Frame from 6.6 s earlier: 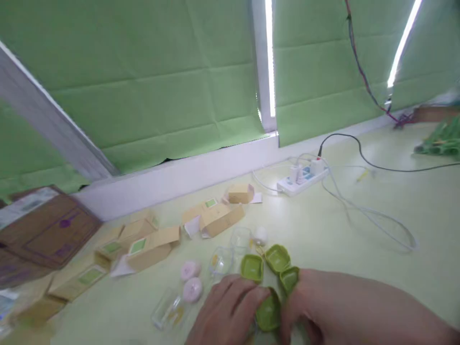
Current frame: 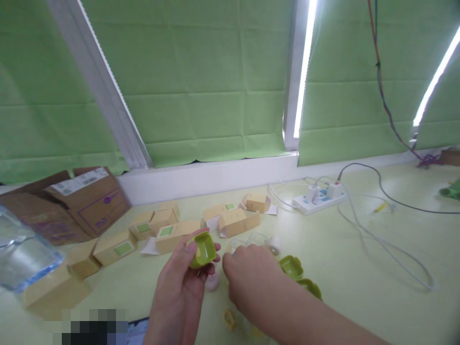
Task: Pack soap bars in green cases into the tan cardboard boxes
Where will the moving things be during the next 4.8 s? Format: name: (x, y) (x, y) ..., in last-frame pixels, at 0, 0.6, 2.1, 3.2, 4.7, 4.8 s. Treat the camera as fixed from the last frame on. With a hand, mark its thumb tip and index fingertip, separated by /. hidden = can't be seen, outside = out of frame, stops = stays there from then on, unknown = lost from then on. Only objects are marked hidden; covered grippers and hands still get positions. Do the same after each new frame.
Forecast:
green case lid: (203, 250) (248, 272) (249, 270) (256, 274) (261, 274) (260, 274)
white round soap bar: hidden (267, 261) (266, 261) (269, 270) (268, 278) (269, 276)
left hand: (198, 239)/(208, 238) (251, 264)/(249, 252) (266, 290)/(254, 252) (269, 289)/(261, 255) (253, 274)/(263, 256) (252, 273)/(262, 255)
right hand: (239, 271)/(235, 275) (268, 281)/(261, 252) (277, 277)/(265, 255) (268, 277)/(261, 262) (271, 282)/(259, 269) (271, 282)/(260, 267)

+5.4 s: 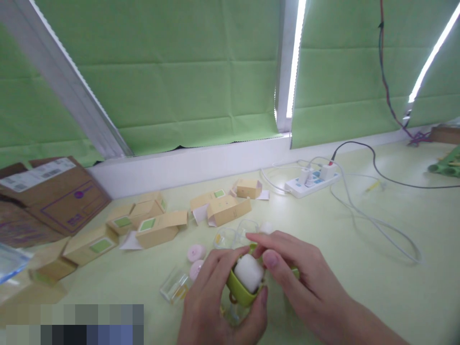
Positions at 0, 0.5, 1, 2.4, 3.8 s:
green case lid: (241, 287) (226, 274) (204, 254) (237, 266) (253, 234)
small yellow loop: (233, 298) (219, 285) (194, 268) (221, 264) (242, 223)
white round soap bar: (249, 272) (237, 262) (216, 246) (252, 265) hidden
clear plastic case body: (248, 314) (248, 314) (243, 304) (273, 266) (263, 250)
left hand: (252, 284)/(251, 255) (240, 278)/(234, 253) (227, 259)/(210, 230) (249, 289)/(236, 246) (213, 236)/(216, 226)
right hand: (263, 257)/(246, 244) (259, 242)/(251, 238) (253, 338)/(233, 282) (268, 261)/(249, 243) (264, 242)/(249, 223)

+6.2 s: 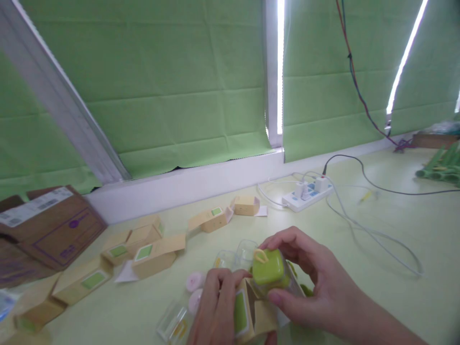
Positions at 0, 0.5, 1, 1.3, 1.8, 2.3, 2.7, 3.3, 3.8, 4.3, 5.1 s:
green case lid: (269, 268) (275, 255) (282, 262) (289, 280) (292, 279) (286, 256) (283, 249) (287, 251) (287, 259) (286, 264) (285, 263)
small yellow loop: (261, 256) (272, 238) (289, 248) (280, 264) (281, 266) (285, 240) (291, 242) (294, 244) (291, 249) (288, 251) (287, 251)
clear plastic case body: (285, 282) (274, 276) (270, 278) (296, 308) (301, 303) (288, 274) (274, 264) (277, 267) (281, 274) (278, 282) (273, 281)
tan cardboard box with green label: hidden hidden (246, 308) (247, 309) (247, 310) (250, 308) (252, 306) (248, 298) (253, 308) (257, 313) (253, 304)
right hand: (270, 297)/(268, 256) (271, 273)/(269, 247) (274, 281)/(283, 253) (285, 305)/(267, 273) (284, 286)/(275, 288) (273, 244)/(278, 252) (271, 247)/(276, 243) (272, 247)/(275, 245) (269, 253)/(268, 254) (267, 256)/(269, 256) (267, 251)/(270, 256)

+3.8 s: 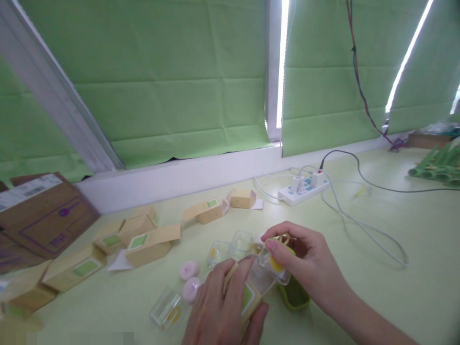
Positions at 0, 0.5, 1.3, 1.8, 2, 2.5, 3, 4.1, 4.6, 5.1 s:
green case lid: (280, 249) (280, 255) (278, 254) (252, 266) (250, 270) (252, 280) (253, 281) hidden hidden hidden
small yellow loop: (285, 240) (282, 242) (280, 242) (271, 254) (266, 260) (256, 272) (255, 276) hidden hidden hidden
clear plastic case body: (274, 264) (270, 271) (266, 270) hidden hidden hidden hidden hidden hidden hidden
tan cardboard box with green label: (245, 296) (249, 300) (245, 292) (239, 289) (239, 289) (242, 296) (245, 301) (243, 305) (245, 277) (244, 266)
left hand: (249, 299)/(252, 265) (251, 303)/(253, 259) (244, 301)/(265, 283) (244, 289)/(239, 264) (243, 293)/(237, 266) (251, 296)/(243, 269) (250, 302)/(248, 264) (242, 303)/(236, 287) (211, 301)/(226, 243) (204, 268)/(218, 237)
right hand: (263, 243)/(262, 245) (261, 247)/(263, 246) (261, 242)/(264, 246) (257, 257)/(243, 254) (254, 261)/(250, 260) (256, 265)/(253, 265) (255, 270)/(259, 270) (254, 266)/(252, 268) (259, 249)/(257, 249) (261, 244)/(260, 249)

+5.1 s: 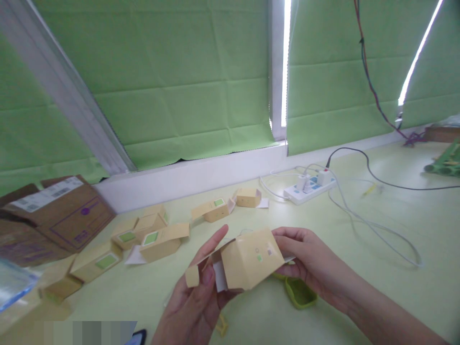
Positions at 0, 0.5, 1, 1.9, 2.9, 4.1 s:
tan cardboard box with green label: (249, 261) (248, 264) (250, 257) (252, 253) (256, 298) (247, 300)
left hand: (211, 261)/(224, 233) (224, 274)/(217, 263) (223, 282)/(230, 254) (239, 287)/(242, 254) (268, 320)/(254, 273) (253, 280)/(237, 251)
right hand: (265, 240)/(264, 245) (260, 247)/(260, 253) (262, 243)/(260, 250) (262, 243)/(260, 249) (273, 246)/(265, 235) (259, 269)/(249, 276)

